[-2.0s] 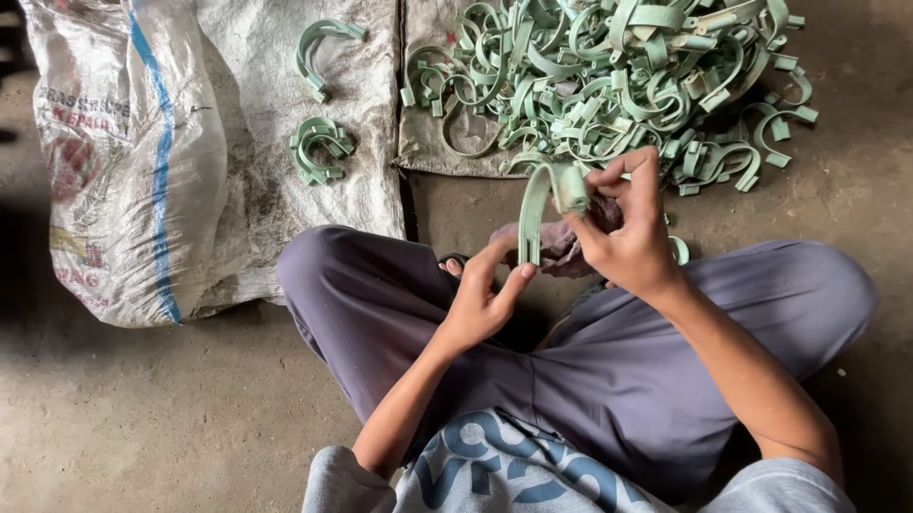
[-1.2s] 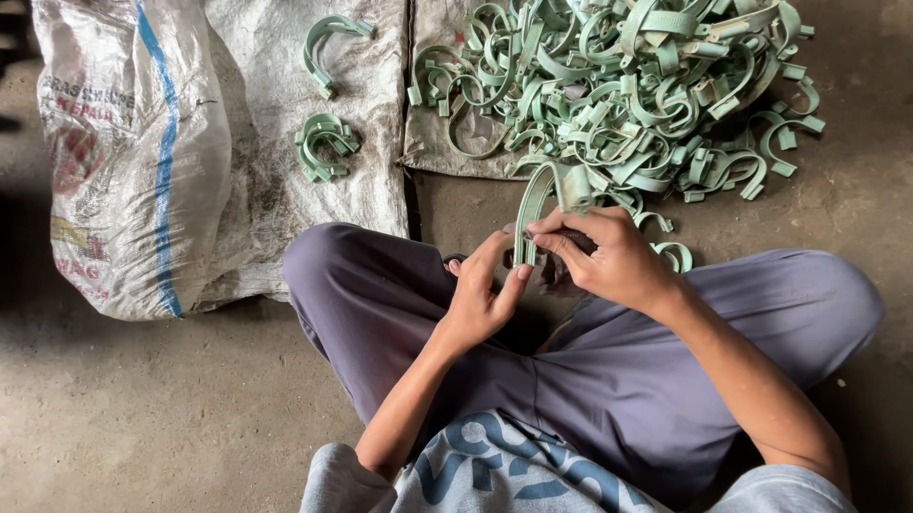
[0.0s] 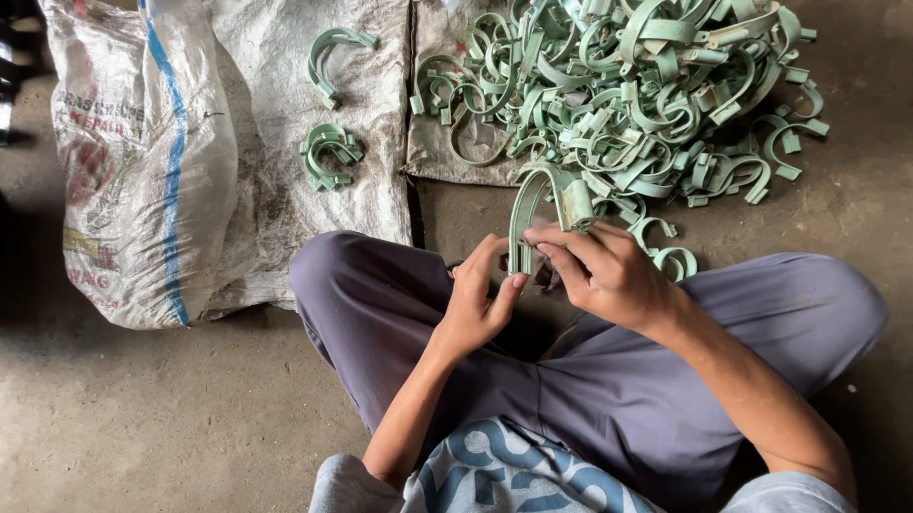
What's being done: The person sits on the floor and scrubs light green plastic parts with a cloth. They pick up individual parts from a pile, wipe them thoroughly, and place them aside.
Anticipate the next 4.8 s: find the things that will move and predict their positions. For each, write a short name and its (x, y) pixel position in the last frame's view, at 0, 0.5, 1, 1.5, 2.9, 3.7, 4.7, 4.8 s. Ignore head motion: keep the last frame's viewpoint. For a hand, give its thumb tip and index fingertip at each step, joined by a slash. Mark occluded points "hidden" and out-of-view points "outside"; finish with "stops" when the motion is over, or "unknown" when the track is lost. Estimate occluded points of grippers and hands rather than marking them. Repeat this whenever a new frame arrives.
light green U-shaped plastic part: (529, 190) (534, 201) (532, 200) (526, 199) (525, 213) (514, 215) (522, 222) (520, 221)
purple cloth rag: (551, 274) (640, 223) (548, 275) (566, 301) (556, 258) (546, 265) (571, 273) (567, 291)
left hand: (522, 274)/(521, 246) (516, 273)/(520, 250) (512, 272)/(516, 258) (510, 266)/(515, 255) (508, 256)/(519, 275) (501, 265)/(518, 276) stops
right hand: (541, 242)/(524, 232) (557, 208)/(545, 201) (540, 215)/(535, 210) (524, 248)/(521, 246) (536, 206)/(532, 207) (533, 237)/(530, 228) (523, 250)/(525, 253) (521, 244)/(525, 248)

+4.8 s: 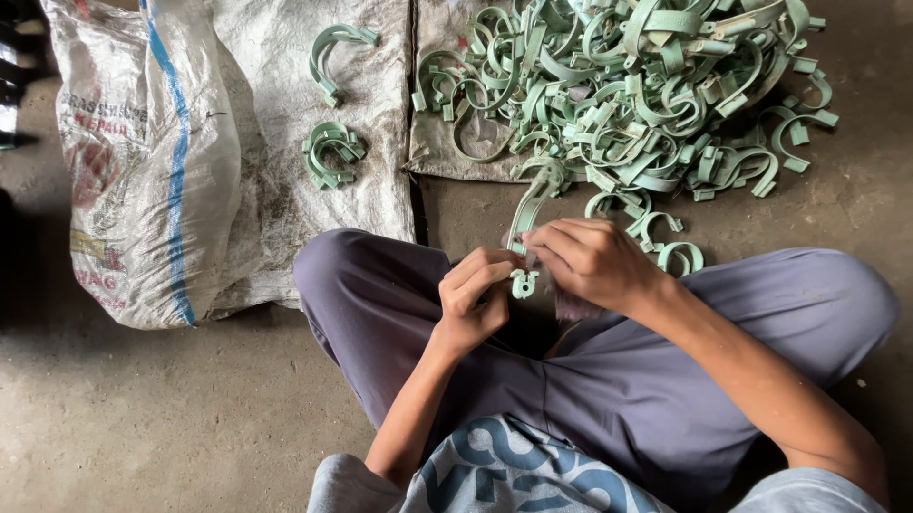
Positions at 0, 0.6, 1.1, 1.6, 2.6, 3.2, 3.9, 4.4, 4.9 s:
light green U-shaped plastic part: (525, 218) (535, 217) (529, 214) (530, 223) (511, 269) (524, 259) (491, 244) stops
purple cloth rag: (573, 288) (580, 293) (618, 208) (582, 225) (594, 265) (583, 250) (582, 224) (566, 243) (553, 254)
left hand: (509, 264)/(518, 276) (519, 268)/(530, 280) (510, 260)/(519, 272) (510, 262)/(521, 271) (471, 242)/(477, 246) (543, 259)/(522, 219) (516, 250)/(517, 238) (511, 261)/(521, 249) (505, 263)/(520, 249)
right hand: (526, 241)/(530, 245) (532, 238)/(536, 242) (534, 229)/(536, 233) (550, 198)/(548, 201) (580, 196)/(560, 174) (556, 203)/(545, 193) (568, 201)/(575, 193) (549, 200)/(548, 196) (541, 215)/(542, 209)

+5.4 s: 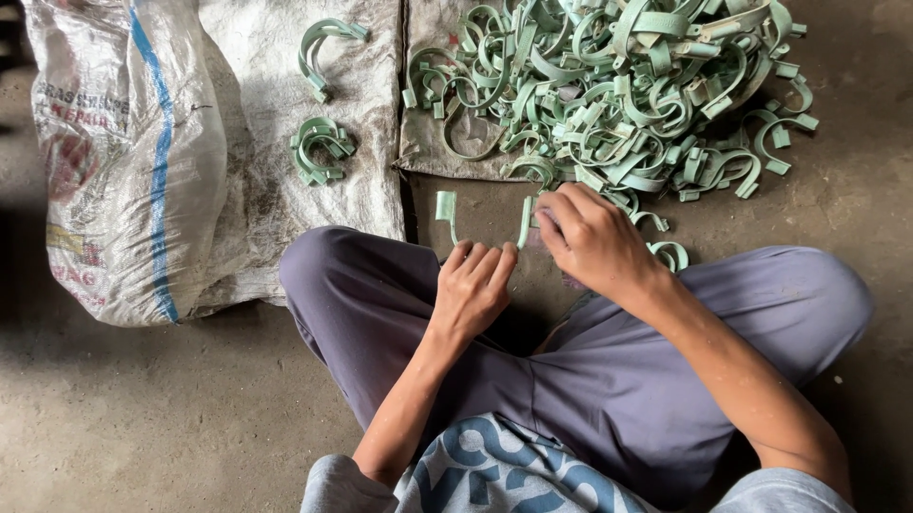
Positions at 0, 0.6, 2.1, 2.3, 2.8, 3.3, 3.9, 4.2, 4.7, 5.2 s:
light green U-shaped plastic part: (486, 249) (481, 248) (487, 253) (489, 253) (473, 237) (501, 225) (507, 243) (483, 236) (491, 237) (497, 239)
purple cloth rag: (562, 254) (579, 248) (574, 240) (563, 228) (554, 210) (553, 237) (548, 218) (542, 252) (544, 232) (547, 240)
left hand: (495, 266)/(510, 250) (501, 255)/(505, 252) (491, 270)/(510, 257) (494, 271)/(512, 254) (491, 241)/(500, 236) (497, 250)/(510, 223) (504, 253)/(513, 243) (479, 248)/(490, 237) (484, 252)/(503, 242) (494, 257)/(504, 252)
right hand: (537, 215)/(538, 208) (587, 197)/(576, 188) (544, 212)/(537, 203) (539, 204)/(542, 196) (520, 236)/(522, 238) (531, 210)/(528, 203) (512, 215)/(514, 212) (527, 207)/(531, 206) (534, 189)/(534, 186) (541, 191)/(541, 187)

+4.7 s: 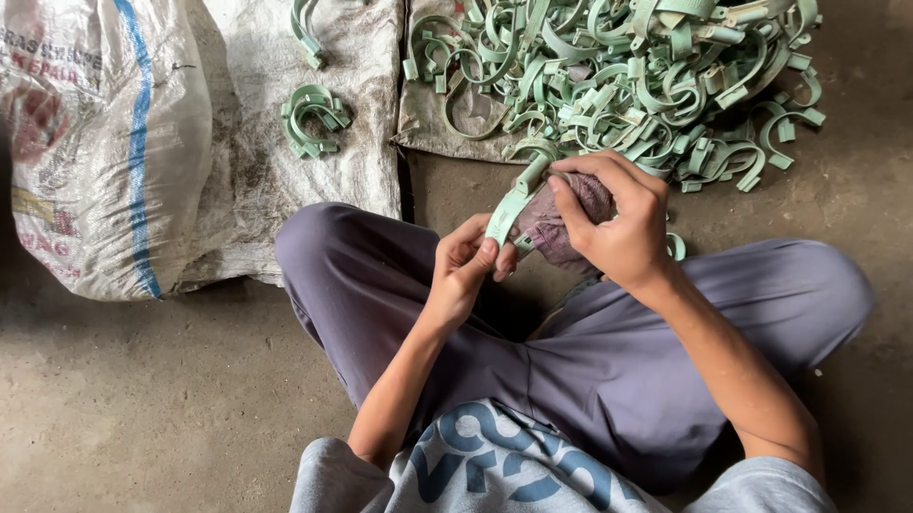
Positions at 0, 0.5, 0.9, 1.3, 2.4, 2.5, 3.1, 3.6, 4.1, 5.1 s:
light green U-shaped plastic part: (502, 221) (507, 223) (498, 230) (495, 229) (518, 205) (522, 203) (521, 201) (511, 191) (509, 189) (489, 188)
purple cloth rag: (562, 219) (564, 228) (629, 215) (589, 237) (532, 232) (539, 228) (528, 212) (520, 217) (528, 179) (568, 206)
left hand: (495, 237)/(514, 227) (503, 242)/(514, 237) (489, 233)/(516, 229) (489, 220)/(516, 209) (520, 177)/(514, 179) (523, 173)/(516, 175) (525, 172)/(518, 176) (502, 153)/(500, 160) (504, 153)/(500, 162) (510, 182)/(509, 196)
right hand: (554, 173)/(555, 169) (560, 174)/(561, 171) (631, 172)/(626, 162) (571, 210)/(559, 190) (531, 212)/(529, 211) (532, 209)/(530, 206) (536, 207)/(534, 204) (546, 211)/(524, 211) (528, 207)/(523, 211) (573, 161)/(585, 129)

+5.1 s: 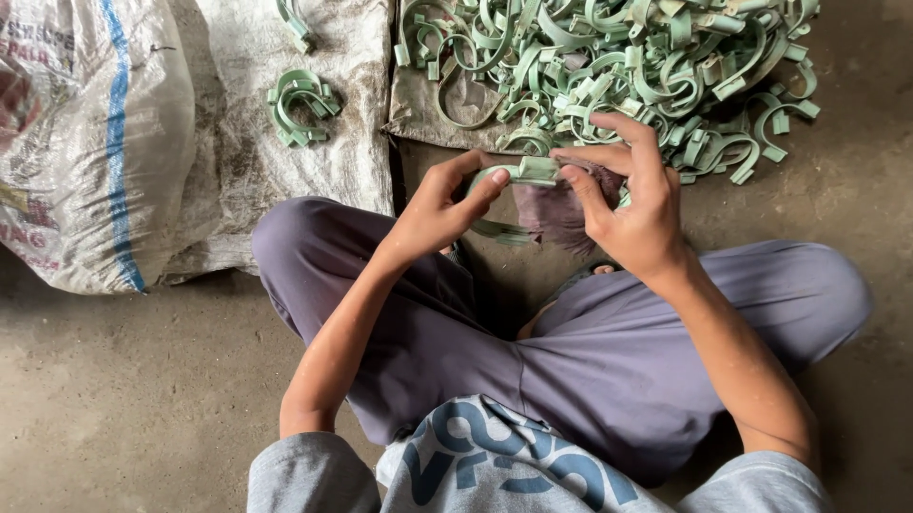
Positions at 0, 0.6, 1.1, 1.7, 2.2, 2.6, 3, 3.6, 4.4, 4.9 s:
light green U-shaped plastic part: (482, 182) (508, 178) (523, 176) (535, 168) (513, 170) (507, 176) (522, 193) (530, 202) (526, 201) (505, 193)
purple cloth rag: (564, 204) (565, 202) (572, 215) (550, 233) (631, 149) (589, 214) (580, 219) (576, 236) (565, 236) (590, 219)
left hand: (504, 176)/(503, 191) (506, 165)/(509, 188) (522, 184)/(523, 191) (528, 186)/(529, 195) (500, 176)/(508, 185) (496, 181)/(502, 185) (513, 201)/(528, 198) (529, 217)/(536, 212) (518, 202)/(533, 207) (494, 190)/(518, 188)
right hand: (570, 157)/(583, 124) (569, 163)/(571, 156) (571, 157)/(572, 153) (543, 179)/(544, 178) (592, 196)/(573, 187) (591, 242)/(573, 243) (592, 179)/(601, 167) (589, 184)/(590, 178) (558, 184)/(559, 178) (604, 144)/(604, 141)

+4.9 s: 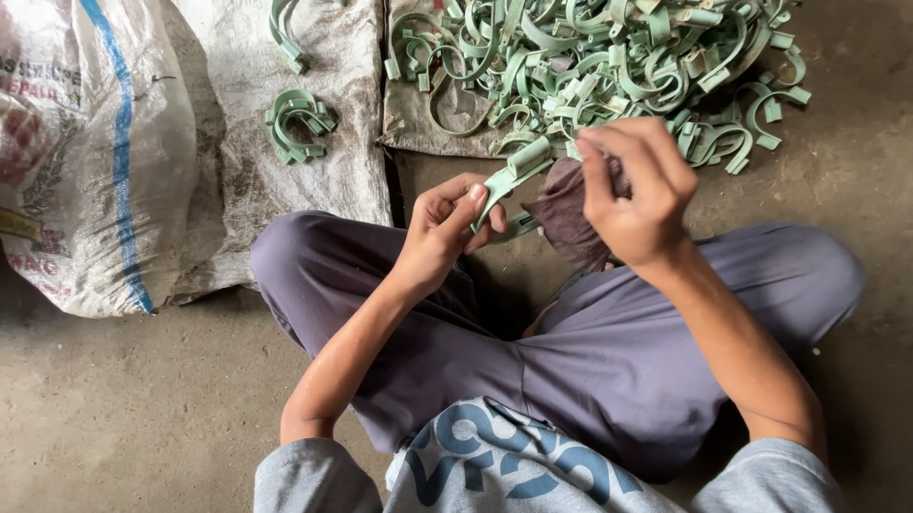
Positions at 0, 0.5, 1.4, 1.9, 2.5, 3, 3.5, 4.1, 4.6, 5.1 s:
light green U-shaped plastic part: (492, 192) (477, 198) (474, 197) (474, 201) (471, 197) (482, 202) (485, 193) (479, 192) (475, 186) (486, 190)
purple cloth rag: (575, 211) (550, 221) (538, 229) (565, 197) (566, 177) (561, 194) (545, 220) (554, 202) (554, 190) (525, 215)
left hand: (481, 190)/(505, 186) (474, 184)/(502, 184) (472, 181)/(472, 198) (472, 184)/(493, 202) (466, 181)/(490, 201) (482, 184)/(479, 205) (475, 180)/(479, 201) (470, 179)/(479, 201) (467, 177)/(480, 196) (477, 180)/(485, 203)
right hand: (583, 137)/(582, 135) (552, 152)/(552, 154) (531, 178)/(530, 177) (555, 163)/(556, 153) (553, 171)/(554, 162) (566, 148)/(564, 147) (535, 165)/(531, 166) (552, 151)/(552, 146) (555, 146)/(560, 139) (523, 169)/(523, 165)

